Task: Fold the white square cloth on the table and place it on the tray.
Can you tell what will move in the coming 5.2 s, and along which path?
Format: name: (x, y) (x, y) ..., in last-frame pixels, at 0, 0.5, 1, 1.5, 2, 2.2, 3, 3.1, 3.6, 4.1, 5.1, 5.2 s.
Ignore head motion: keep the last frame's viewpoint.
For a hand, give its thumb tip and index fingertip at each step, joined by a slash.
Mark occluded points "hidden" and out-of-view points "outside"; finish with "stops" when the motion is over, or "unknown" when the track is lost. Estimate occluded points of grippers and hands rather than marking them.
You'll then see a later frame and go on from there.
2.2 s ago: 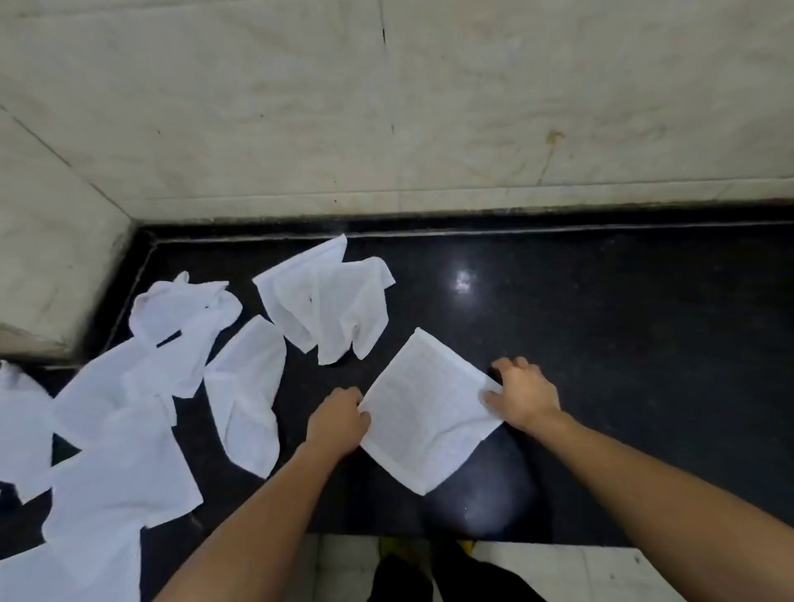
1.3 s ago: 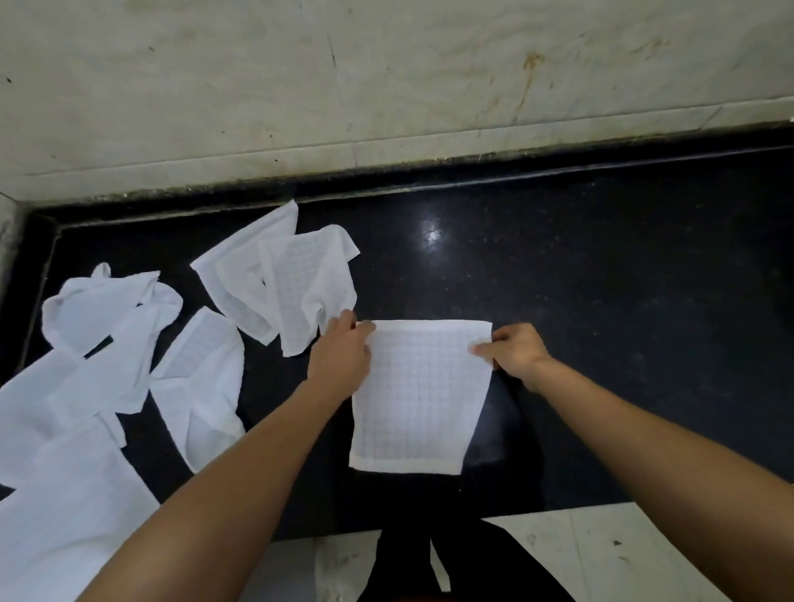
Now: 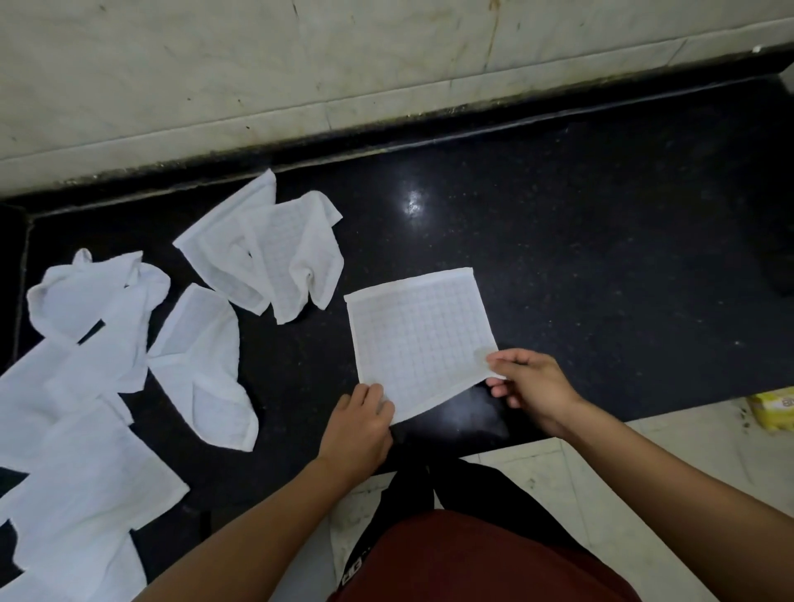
white square cloth: (419, 341) (417, 321) (416, 309) (412, 310) (412, 310) (412, 310) (412, 312) (399, 313) (382, 317) (378, 319) stops
left hand: (379, 440)/(375, 427) (353, 339)/(356, 333) (345, 294)/(346, 293) (377, 319)/(376, 313) (376, 355)/(379, 350) (377, 361)/(379, 352) (352, 346)/(353, 339) (333, 348)/(336, 342) (302, 356)/(303, 350) (313, 345)/(316, 348) (353, 352)/(350, 359) (350, 350)/(348, 356)
right hand: (490, 365)/(487, 361) (480, 310)/(493, 325) (463, 273)/(471, 278) (428, 286)/(432, 284) (452, 339)/(455, 336) (470, 305)/(476, 308) (454, 292)/(462, 286) (428, 292)/(440, 283) (364, 326)/(368, 318) (386, 293)/(380, 292) (355, 284)/(353, 286) (355, 287)/(354, 280)

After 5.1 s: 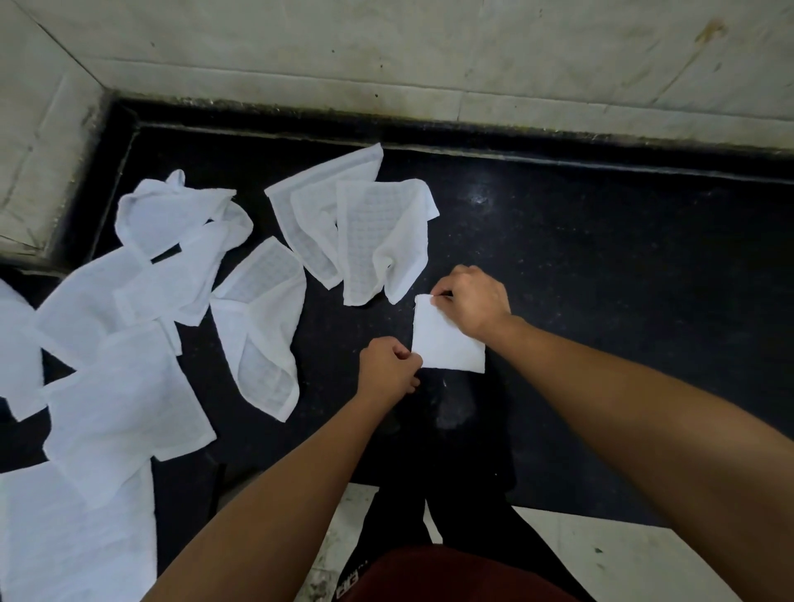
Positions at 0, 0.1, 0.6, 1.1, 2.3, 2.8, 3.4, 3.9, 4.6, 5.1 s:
white square cloth: (445, 338) (444, 337) (451, 332) (450, 333) outside outside outside outside outside outside
left hand: (413, 360)/(408, 365) (410, 356)/(406, 361) (420, 347)/(424, 342) (424, 312)/(416, 292) outside outside outside outside outside outside
right hand: (435, 291)/(431, 291) (434, 293)/(433, 285) (472, 303)/(472, 306) (482, 333)/(490, 327) outside outside outside outside outside outside

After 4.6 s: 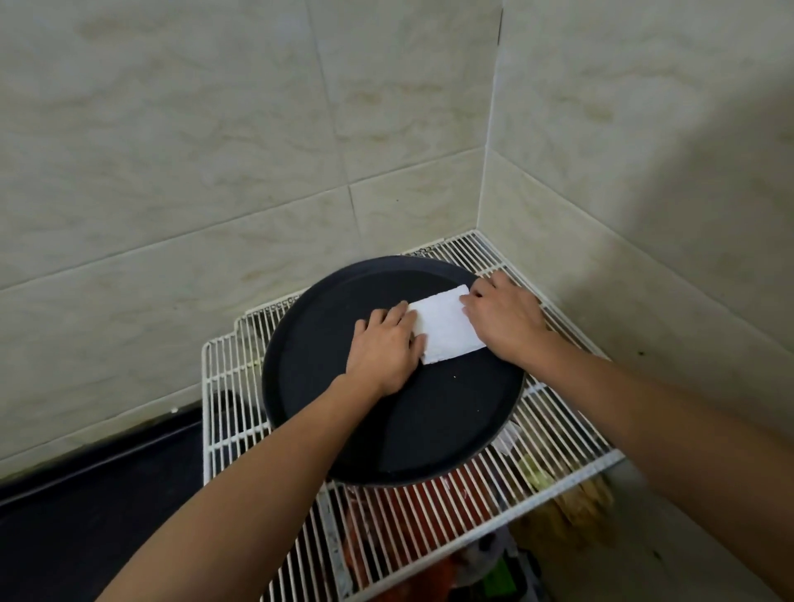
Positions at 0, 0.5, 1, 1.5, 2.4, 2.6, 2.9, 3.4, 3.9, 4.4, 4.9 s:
left hand: (423, 332)/(414, 311) (318, 341)/(312, 330) outside unknown
right hand: (471, 305)/(469, 299) (388, 303)/(393, 291) outside outside outside outside outside outside outside outside outside

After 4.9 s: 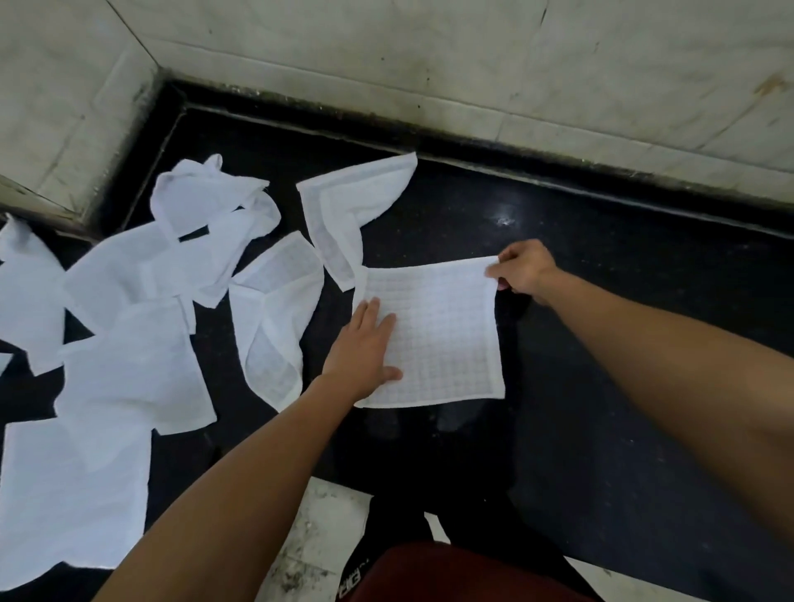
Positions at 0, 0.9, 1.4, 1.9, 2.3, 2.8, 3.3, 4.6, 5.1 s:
white square cloth: (431, 333) (426, 334) (429, 348) (426, 330) (426, 323) (421, 322) (423, 326) (395, 343) (388, 348)
left hand: (402, 369)/(390, 309) (348, 434)/(367, 410) (367, 408)/(369, 409) (356, 320)/(358, 317) (362, 292)/(362, 293) (383, 312)/(382, 308) (368, 360)/(367, 338) (315, 364)/(312, 347) (311, 361)/(311, 349)
right hand: (488, 275)/(497, 271) (514, 416)/(501, 398) (515, 407)/(504, 399) (496, 323)/(507, 339) (493, 302)/(492, 313) (451, 295)/(452, 299) (485, 323)/(489, 324) (388, 340)/(391, 331) (381, 330)/(386, 328)

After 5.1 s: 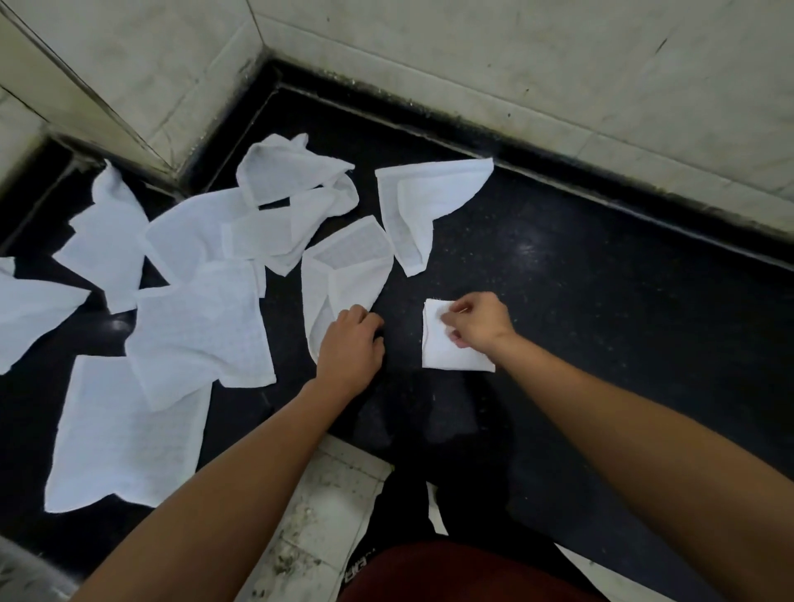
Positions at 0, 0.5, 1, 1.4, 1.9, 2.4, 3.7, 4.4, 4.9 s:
white square cloth: (452, 336) (461, 332) (461, 331) (457, 340) (527, 356) outside outside outside outside
left hand: (377, 338)/(377, 327) (432, 352)/(437, 311) (441, 310)/(436, 286) (431, 324)/(427, 317) (498, 344)/(496, 333) outside outside outside outside
right hand: (446, 319)/(452, 318) (490, 317)/(490, 313) (496, 331)/(503, 325) (481, 335)/(483, 338) (550, 367)/(564, 367) outside outside outside outside

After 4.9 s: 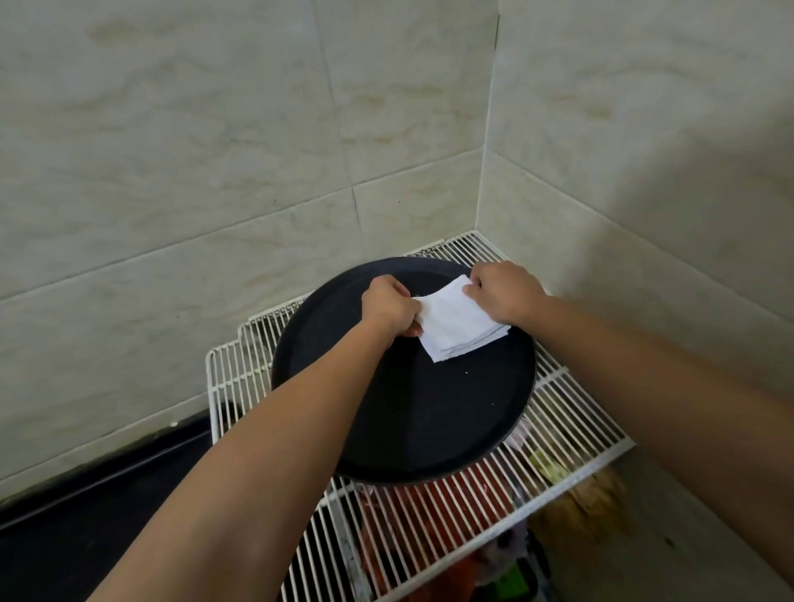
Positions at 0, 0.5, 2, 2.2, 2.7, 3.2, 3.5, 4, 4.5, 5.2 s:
left hand: (411, 307)/(407, 298) (370, 312)/(358, 309) unknown
right hand: (469, 282)/(478, 283) (457, 273)/(466, 263) outside outside outside outside outside outside outside outside

